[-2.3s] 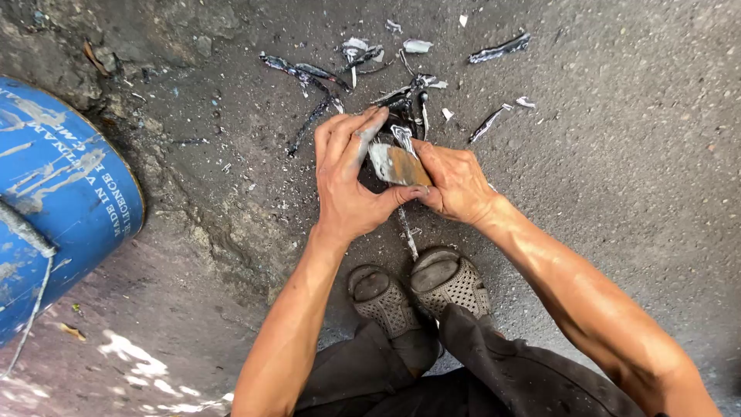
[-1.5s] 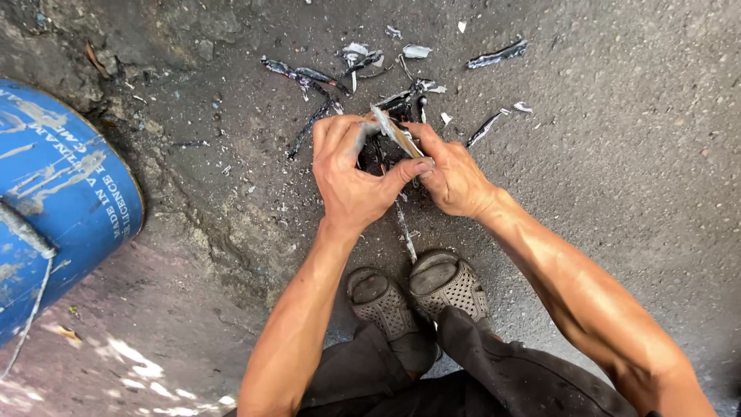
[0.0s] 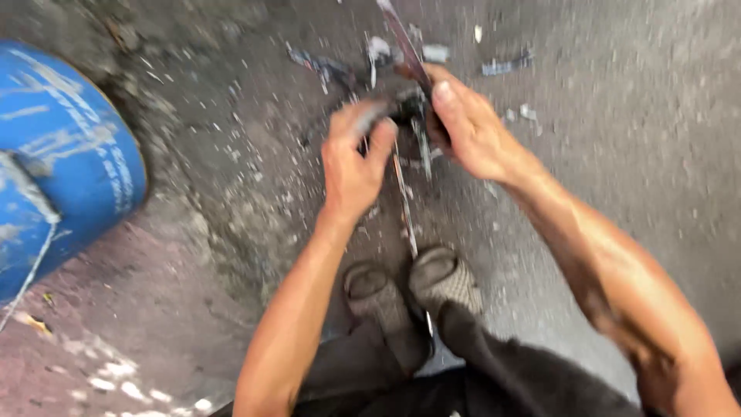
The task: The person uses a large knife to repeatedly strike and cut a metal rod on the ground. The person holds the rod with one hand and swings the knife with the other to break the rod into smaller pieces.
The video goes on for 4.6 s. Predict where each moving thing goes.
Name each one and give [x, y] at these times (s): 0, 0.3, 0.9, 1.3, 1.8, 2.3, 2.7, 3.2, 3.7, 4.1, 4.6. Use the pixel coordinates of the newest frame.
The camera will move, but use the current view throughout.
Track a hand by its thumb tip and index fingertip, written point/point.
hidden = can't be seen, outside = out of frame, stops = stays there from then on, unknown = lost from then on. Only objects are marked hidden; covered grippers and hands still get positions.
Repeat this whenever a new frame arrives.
large flat-bladed knife: [411, 58] [462, 102] [486, 133] [479, 136] [483, 134] [476, 136] [468, 139] [472, 134] [509, 95] [605, 199] [490, 179]
paint-coated metal rod with forked head: [403, 191] [403, 191] [403, 191] [403, 191] [403, 191] [403, 191] [403, 191] [365, 196] [383, 210] [385, 200] [529, 185]
left hand: [392, 126]/[383, 105] [348, 151]/[350, 144] [396, 121]/[431, 112] [408, 123]/[427, 134] [398, 123]/[422, 107] [386, 141]/[388, 124] [387, 177]/[370, 162] [337, 120]/[322, 125] [364, 132]/[357, 136] [360, 142]/[343, 161] [413, 199]/[402, 226]
right hand: [440, 84]/[404, 66] [487, 131]/[469, 82] [504, 157]/[458, 139] [489, 162]/[458, 148] [483, 154]/[458, 146] [470, 164]/[453, 151] [469, 174]/[466, 172] [476, 173]/[481, 134] [532, 143]/[536, 155] [615, 276]/[632, 279] [505, 233]/[523, 228]

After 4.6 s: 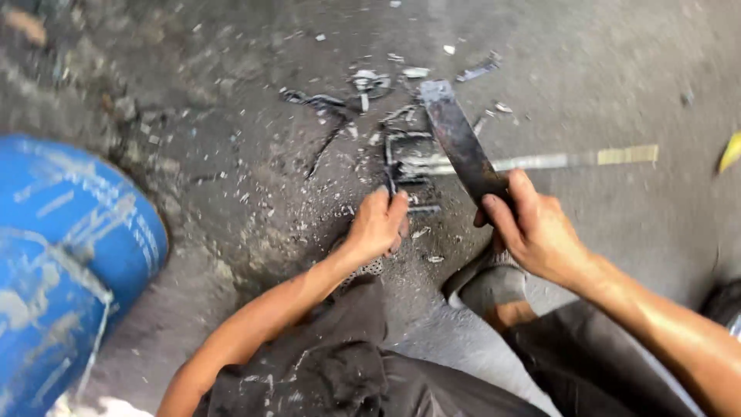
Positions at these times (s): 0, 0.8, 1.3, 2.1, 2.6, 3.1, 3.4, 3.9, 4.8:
large flat-bladed knife: [465, 156] [447, 145] [439, 173] [435, 160] [423, 154] [417, 164] [416, 162] [410, 169] [418, 189]
paint-coated metal rod with forked head: [498, 164] [440, 106] [440, 106] [469, 161] [461, 162] [459, 178] [461, 184] [461, 185] [465, 191]
left hand: [403, 188]/[399, 214] [379, 177]/[366, 190] [438, 140]/[428, 122] [422, 228]/[412, 217] [418, 223]/[409, 207] [419, 231]/[414, 209] [421, 231]/[410, 214] [416, 228]/[407, 200] [414, 236]/[408, 249]
right hand: [490, 201]/[504, 193] [468, 189]/[483, 180] [448, 201]/[461, 197] [445, 189]/[454, 203] [432, 187]/[440, 184] [434, 202]/[445, 193] [429, 204]/[439, 194] [427, 211]/[438, 199] [449, 238]/[458, 222]

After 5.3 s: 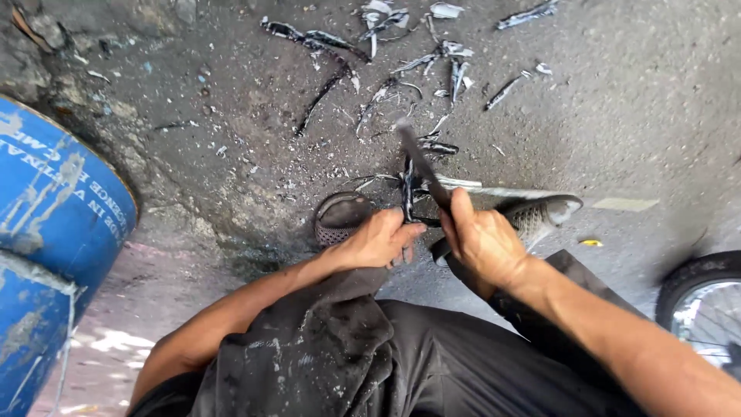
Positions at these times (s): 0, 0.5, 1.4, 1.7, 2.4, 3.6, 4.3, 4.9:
large flat-bladed knife: [428, 176] [422, 168] [475, 159] [432, 178] [432, 199] [424, 186] [357, 191] [491, 164]
paint-coated metal rod with forked head: [492, 191] [509, 179] [487, 204] stops
left hand: [422, 228]/[414, 240] [419, 222]/[418, 226] [386, 164]/[386, 162] [367, 144]/[346, 118] [449, 152]/[454, 137] [427, 153]/[429, 148] [339, 181]/[323, 162] [415, 179]/[418, 160]
right hand: [447, 218]/[462, 207] [439, 210]/[453, 199] [472, 206]/[471, 210] [445, 230]/[464, 217] [431, 225]/[449, 218] [427, 218]/[433, 211] [370, 233]/[387, 216] [487, 214]/[497, 207]

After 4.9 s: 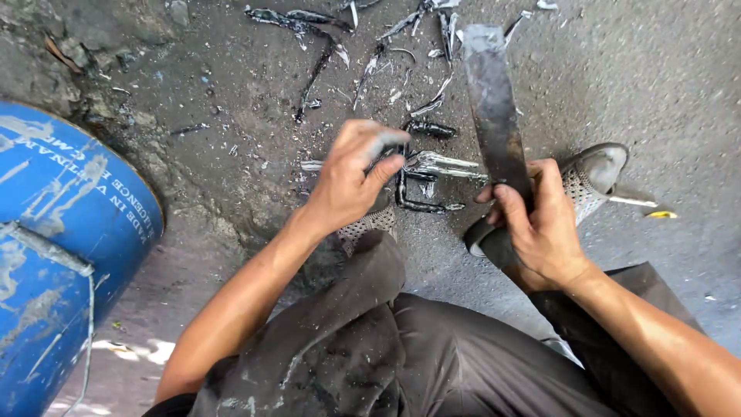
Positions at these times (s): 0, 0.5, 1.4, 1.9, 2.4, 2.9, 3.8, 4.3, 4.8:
large flat-bladed knife: [498, 130] [468, 136] [451, 180] [448, 188] [433, 186] [428, 176] [498, 91] [470, 93] [458, 92]
left hand: [404, 163]/[406, 140] [421, 159]/[422, 154] [434, 167]/[423, 153] [396, 182]/[390, 177] [382, 184]/[387, 179] [377, 193]/[363, 161] [437, 174]/[424, 162] [426, 188]/[421, 160] [430, 174]/[420, 152]
right hand: [499, 189]/[511, 179] [475, 195]/[489, 180] [459, 192]/[482, 195] [492, 194]/[495, 190] [485, 196]/[486, 185] [484, 200]/[479, 187] [498, 147]/[493, 148] [484, 151]/[483, 150] [476, 147]/[475, 152]

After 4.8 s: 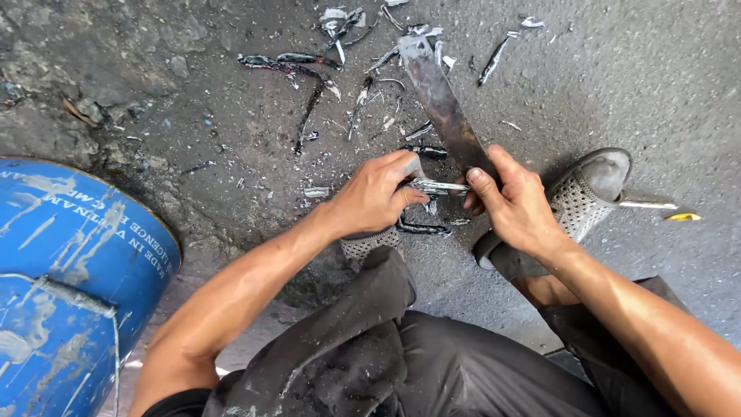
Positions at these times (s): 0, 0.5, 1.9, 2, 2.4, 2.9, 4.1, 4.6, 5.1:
large flat-bladed knife: [448, 118] [437, 128] [438, 133] [442, 126] [472, 159] [414, 208] [427, 220] [416, 213] [411, 187]
paint-coated metal rod with forked head: [461, 189] [461, 189] [461, 189] [461, 189] [461, 189] [461, 189] [489, 191] [484, 194] [478, 191]
peeled strip of gray and black dried paint: [433, 185] [425, 184] [317, 128] [334, 107] [350, 80] stops
left hand: [427, 200]/[416, 179] [430, 190]/[415, 179] [294, 111]/[324, 121] [327, 112]/[329, 95] [390, 187]/[379, 180] [325, 184]/[336, 190] [387, 209]/[382, 219] [388, 213]/[391, 226] [404, 231]/[391, 222]
right hand: [470, 171]/[471, 173] [462, 176]/[471, 180] [465, 177]/[475, 179] [471, 180]/[479, 183] [503, 213]/[499, 204] [469, 242]/[461, 218] [422, 259]/[424, 261] [403, 262]/[424, 249] [433, 228]/[444, 221]

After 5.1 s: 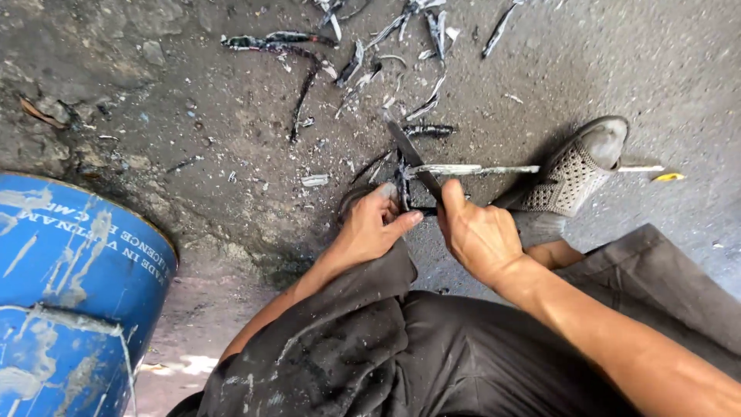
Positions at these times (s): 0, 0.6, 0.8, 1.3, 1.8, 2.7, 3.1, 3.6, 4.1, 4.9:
large flat-bladed knife: [421, 171] [469, 192] [473, 199] [444, 212] [462, 198] [454, 187] [476, 188] [484, 179] [486, 159] [466, 154]
paint-coated metal rod with forked head: [492, 170] [507, 162] [502, 163] [495, 165] [496, 163] [497, 162] [501, 158] [521, 147] [541, 126] [534, 128]
left hand: [418, 216]/[404, 208] [415, 202]/[400, 203] [414, 199]/[398, 206] [401, 201]/[396, 212] [403, 204]/[396, 219] [406, 204]/[402, 219] [410, 206]/[405, 219] [402, 173]/[407, 212] [409, 144]/[395, 176] [422, 174]/[414, 182]
right hand: [446, 211]/[457, 203] [483, 227]/[491, 226] [490, 229]/[482, 233] [455, 245]/[448, 249] [483, 229]/[464, 227] [474, 209]/[452, 212] [485, 220]/[492, 238] [495, 219]/[491, 224] [495, 191]/[491, 206] [467, 187]/[453, 198]

